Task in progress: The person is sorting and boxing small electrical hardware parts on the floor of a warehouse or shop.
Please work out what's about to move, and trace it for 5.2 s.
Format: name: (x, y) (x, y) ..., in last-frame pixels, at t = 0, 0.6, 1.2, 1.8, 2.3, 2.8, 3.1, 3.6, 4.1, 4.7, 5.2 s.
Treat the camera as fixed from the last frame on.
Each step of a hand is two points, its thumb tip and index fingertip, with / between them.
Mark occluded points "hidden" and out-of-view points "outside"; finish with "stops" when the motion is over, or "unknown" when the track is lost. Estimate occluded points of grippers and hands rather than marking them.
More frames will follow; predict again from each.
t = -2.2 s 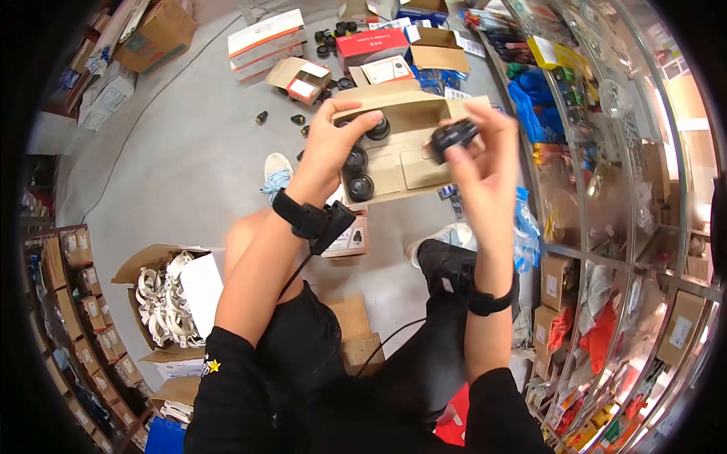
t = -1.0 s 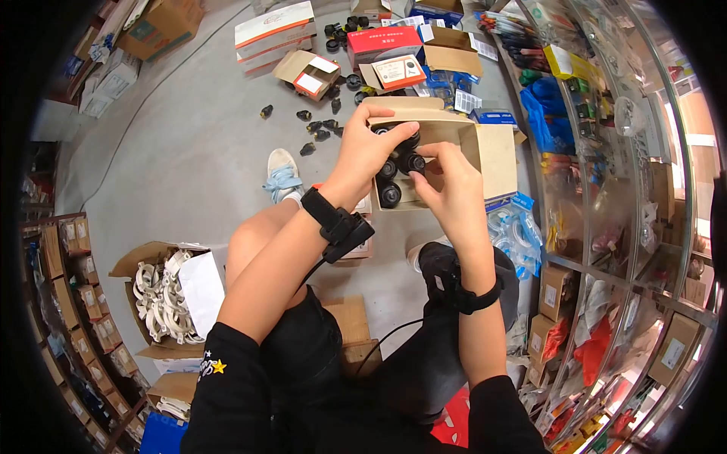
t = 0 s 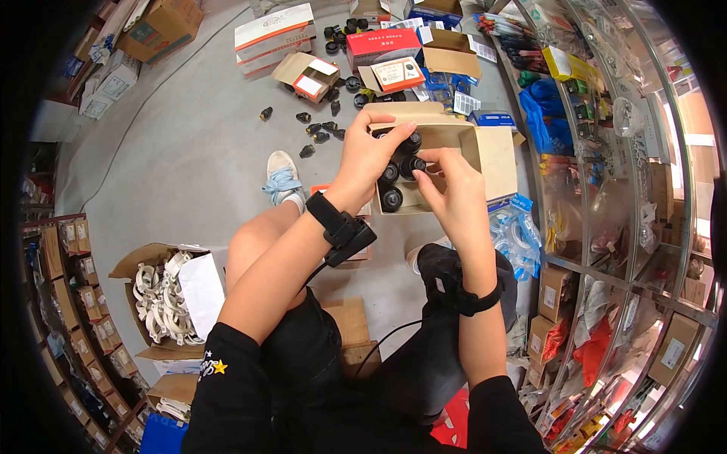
open cardboard box: (434, 155) (425, 150) (424, 154) (413, 123) (348, 50) (331, 13) (347, 21) (355, 53) (364, 103) (396, 158) (405, 150)
black plug: (412, 167) (405, 157) (405, 161) (406, 136) (344, 67) (345, 46) (345, 35) (353, 64) (339, 116) (373, 168) (383, 160)
black plug: (307, 151) (307, 151) (307, 151) (307, 151) (307, 151) (311, 159) (321, 170) (335, 130) (494, 130) (385, 193) (385, 185)
left hand: (412, 122)/(393, 115) (398, 106)/(385, 108) (403, 114)/(388, 114) (393, 89)/(374, 98) (336, 34)/(320, 47) (328, 4)/(316, 17) (341, 13)/(326, 27) (326, 36)/(314, 50) (320, 68)/(313, 76) (365, 121)/(354, 121) (376, 111)/(364, 111)
right hand: (418, 170)/(426, 155) (479, 149)/(488, 128) (478, 146)/(473, 132) (358, 157)/(355, 151) (311, 165)/(309, 156) (312, 160)/(312, 154) (317, 171)/(324, 163) (339, 121)/(340, 123) (477, 128)/(499, 106) (388, 204)/(393, 183) (397, 186)/(401, 171)

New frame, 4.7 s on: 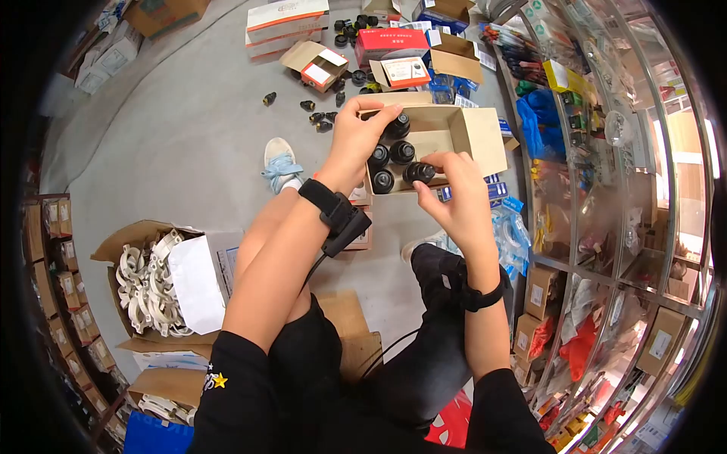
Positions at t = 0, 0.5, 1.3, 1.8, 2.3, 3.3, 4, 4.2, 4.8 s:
open cardboard box: (425, 144) (433, 137) (429, 134) (425, 136) (447, 110) (418, 39) (404, 49) (410, 45) (427, 49)
black plug: (401, 152) (412, 145) (408, 142) (411, 143) (435, 117) hidden (400, 63) (404, 60) (410, 58)
black plug: (419, 174) (416, 167) (412, 165) (414, 168) (441, 141) hidden hidden hidden (415, 74)
black plug: (342, 126) (342, 126) (342, 126) (342, 126) (342, 126) (341, 125) (333, 138) (337, 138) (553, 56)
left hand: (400, 106)/(386, 106) (411, 98)/(395, 97) (405, 93)/(389, 92) (411, 96)/(394, 97) (425, 71)/(402, 73) (409, 26)/(386, 30) (397, 37)/(375, 40) (393, 33)/(372, 38) (396, 21)/(381, 29)
right hand: (420, 184)/(428, 164) (427, 169)/(433, 155) (429, 167)/(435, 157) (473, 141)/(476, 128) (519, 112)/(504, 99) (343, 135)/(346, 121) (334, 144)/(341, 134) (330, 145)/(339, 137) (559, 59)/(583, 59)

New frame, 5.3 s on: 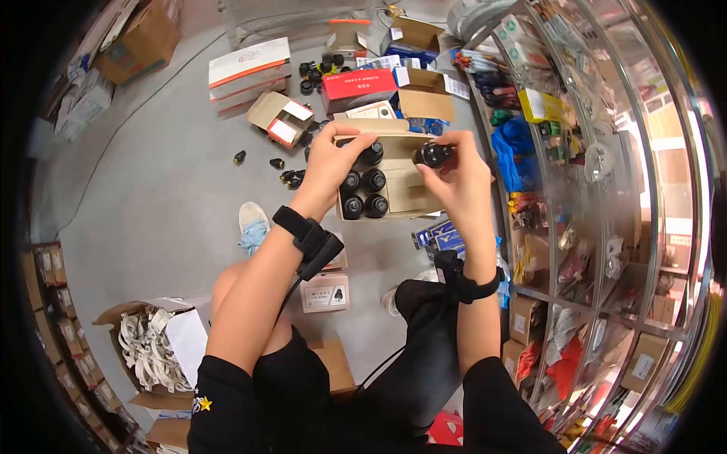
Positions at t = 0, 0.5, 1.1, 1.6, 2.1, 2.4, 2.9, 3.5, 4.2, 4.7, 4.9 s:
open cardboard box: (395, 174) (417, 182) (416, 176) (415, 176) (410, 164) (408, 163) (414, 156) (376, 112) (331, 72) (339, 83) (342, 88)
black plug: (373, 180) (394, 188) (395, 183) (395, 184) (392, 170) (391, 171) (395, 167) (371, 130) (327, 91) (336, 103) (340, 107)
black plug: (375, 205) (395, 212) (397, 206) (397, 206) (396, 194) (395, 195) (400, 190) (373, 155) (327, 112) (336, 126) (339, 131)
black plug: (433, 155) (423, 162) (423, 154) (424, 154) (414, 137) (416, 137) (382, 123) (261, 82) (220, 55) (227, 64) (230, 68)
black plug: (294, 183) (294, 183) (294, 183) (294, 183) (294, 183) (294, 183) (294, 183) (294, 185) (301, 215) (323, 232) (316, 220)
left hand: (373, 133)/(361, 131) (394, 143)/(381, 142) (393, 140)/(380, 137) (394, 139)/(382, 136) (387, 125)/(374, 125) (385, 124)/(374, 124) (393, 123)/(377, 123) (357, 91)/(337, 99) (318, 60)/(303, 71) unknown
right hand: (421, 162)/(439, 140) (414, 172)/(426, 151) (419, 158)/(429, 146) (423, 157)/(431, 149) (459, 145)/(466, 130) (446, 149)/(451, 133) (455, 150)/(441, 142) (294, 192)/(295, 179) (292, 212)/(300, 201) (313, 223)/(323, 223) (312, 211)/(320, 213)

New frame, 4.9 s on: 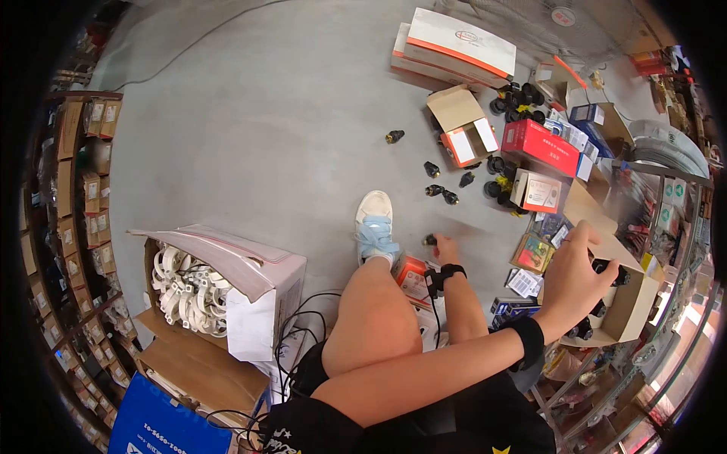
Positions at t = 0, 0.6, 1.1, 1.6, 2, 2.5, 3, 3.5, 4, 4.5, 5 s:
open cardboard box: (611, 295) (585, 325) (559, 348) (540, 339) (534, 335) (533, 344) (535, 343) (536, 340) (535, 339) (534, 335) (537, 317)
black plug: (598, 309) (568, 325) (544, 344) (521, 336) (520, 333) (517, 343) (521, 341) (520, 338) (519, 337) (518, 333) (516, 318)
black plug: (583, 329) (558, 347) (530, 360) (507, 351) (504, 349) (503, 360) (506, 358) (506, 356) (506, 355) (505, 351) (506, 337)
black plug: (620, 276) (592, 300) (572, 333) (554, 325) (554, 322) (553, 330) (555, 327) (555, 322) (555, 322) (553, 318) (551, 299)
black plug: (431, 241) (488, 294) (579, 386) (574, 435) (559, 386) (548, 383) (543, 372) (544, 376) (546, 372) (543, 367) (540, 339)
left hand: (613, 258)/(593, 240) (588, 282)/(569, 267) (574, 314)/(567, 303) (553, 312)/(545, 296) (555, 307)/(548, 290) (551, 319)/(543, 299) (551, 314)/(541, 298) (550, 309)/(540, 294) (551, 308)/(540, 294) (549, 304)/(538, 287) (542, 280)/(528, 264)
right hand: (431, 230)/(437, 235) (643, 327)/(644, 319) (578, 377)/(590, 374) (579, 422)/(595, 416) (563, 372)/(577, 367) (545, 368)/(563, 363) (541, 355)/(557, 355) (542, 359)/(559, 354) (548, 356)/(562, 353) (543, 355)/(560, 348) (569, 362)/(597, 353)

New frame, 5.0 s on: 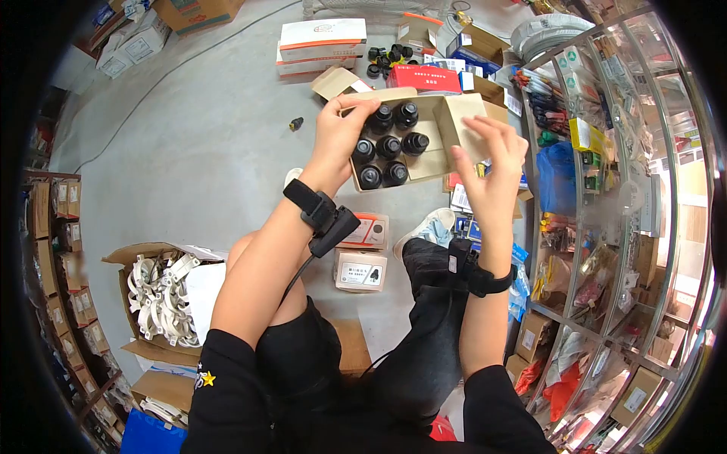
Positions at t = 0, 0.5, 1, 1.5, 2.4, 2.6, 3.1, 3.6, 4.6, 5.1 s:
open cardboard box: (409, 138) (331, 81) (337, 60) (364, 67) (434, 134) (432, 122) (442, 126) (438, 123) (429, 126) (449, 106)
black plug: (389, 148) (306, 103) (319, 75) (345, 82) (411, 146) (408, 132) (420, 136) (415, 133) (411, 133) (435, 106)
black plug: (395, 173) (323, 123) (331, 90) (357, 101) (421, 169) (419, 157) (429, 161) (424, 157) (420, 158) (437, 129)
black plug: (406, 115) (312, 67) (328, 45) (355, 52) (421, 112) (418, 98) (433, 102) (429, 100) (428, 102) (459, 88)
black plug: (415, 144) (330, 88) (343, 63) (370, 72) (435, 139) (432, 125) (444, 131) (440, 128) (438, 129) (460, 111)
black plug: hidden hidden hidden hidden (465, 154) (449, 146) (453, 151) (449, 151) (446, 154) (462, 137)
left hand: (373, 96)/(362, 98) (273, 74)/(270, 81) (293, 47)/(289, 52) (321, 48)/(315, 54) (394, 93)/(383, 95) (393, 84)/(381, 88) (405, 88)/(391, 90) (401, 84)/(389, 86) (398, 79)/(382, 74) (414, 102)/(417, 100)
right hand: (460, 146)/(477, 117) (369, 140)/(376, 130) (368, 178)/(374, 173) (365, 169)/(370, 164) (462, 158)/(476, 138) (453, 153)/(465, 136) (461, 152)/(471, 143) (457, 155)/(466, 142) (483, 131)/(472, 119) (503, 128)/(493, 119)

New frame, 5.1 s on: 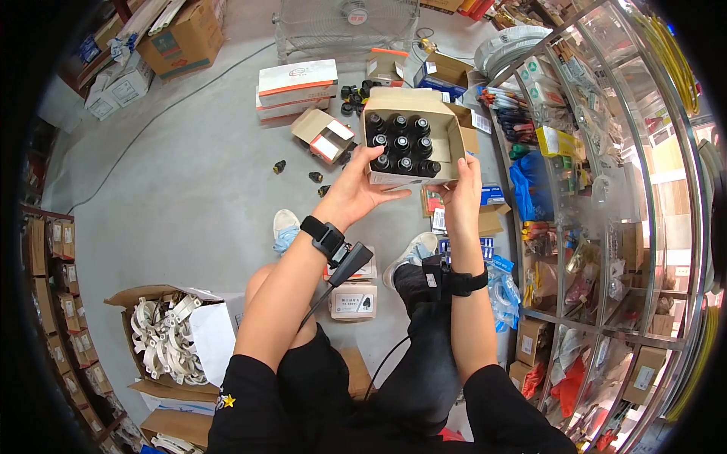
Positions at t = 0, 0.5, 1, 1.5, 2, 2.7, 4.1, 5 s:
open cardboard box: (412, 143) (366, 84) (366, 67) (374, 67) (388, 82) (421, 88) (445, 131) (424, 110)
black plug: (400, 145) (354, 89) hidden hidden hidden (414, 93) (434, 133) hidden
black plug: (403, 166) (358, 109) hidden hidden hidden (417, 112) (429, 152) hidden
black plug: (419, 126) (367, 68) hidden hidden hidden (424, 75) (456, 120) hidden
black plug: (423, 146) (374, 84) hidden hidden hidden (429, 90) (453, 137) hidden
black plug: (428, 168) (382, 103) (382, 79) (387, 79) (399, 97) (434, 110) (450, 157) hidden
black plug: (324, 191) (324, 191) (324, 191) (326, 199) (332, 204) (533, 102) (473, 126) hidden
left hand: (380, 145)/(384, 141) (334, 93)/(345, 90) (350, 72)/(355, 79) (358, 72)/(357, 75) (367, 86)/(366, 88) (387, 91)/(386, 89) (415, 124)/(414, 115) (412, 111)/(404, 102)
right hand: (462, 156)/(453, 148) (405, 138)/(396, 139) (326, 193)/(332, 187) (329, 197)/(334, 194) (336, 202)/(339, 201) (537, 106)/(538, 105) (476, 133)/(485, 124) (406, 148)/(405, 144)

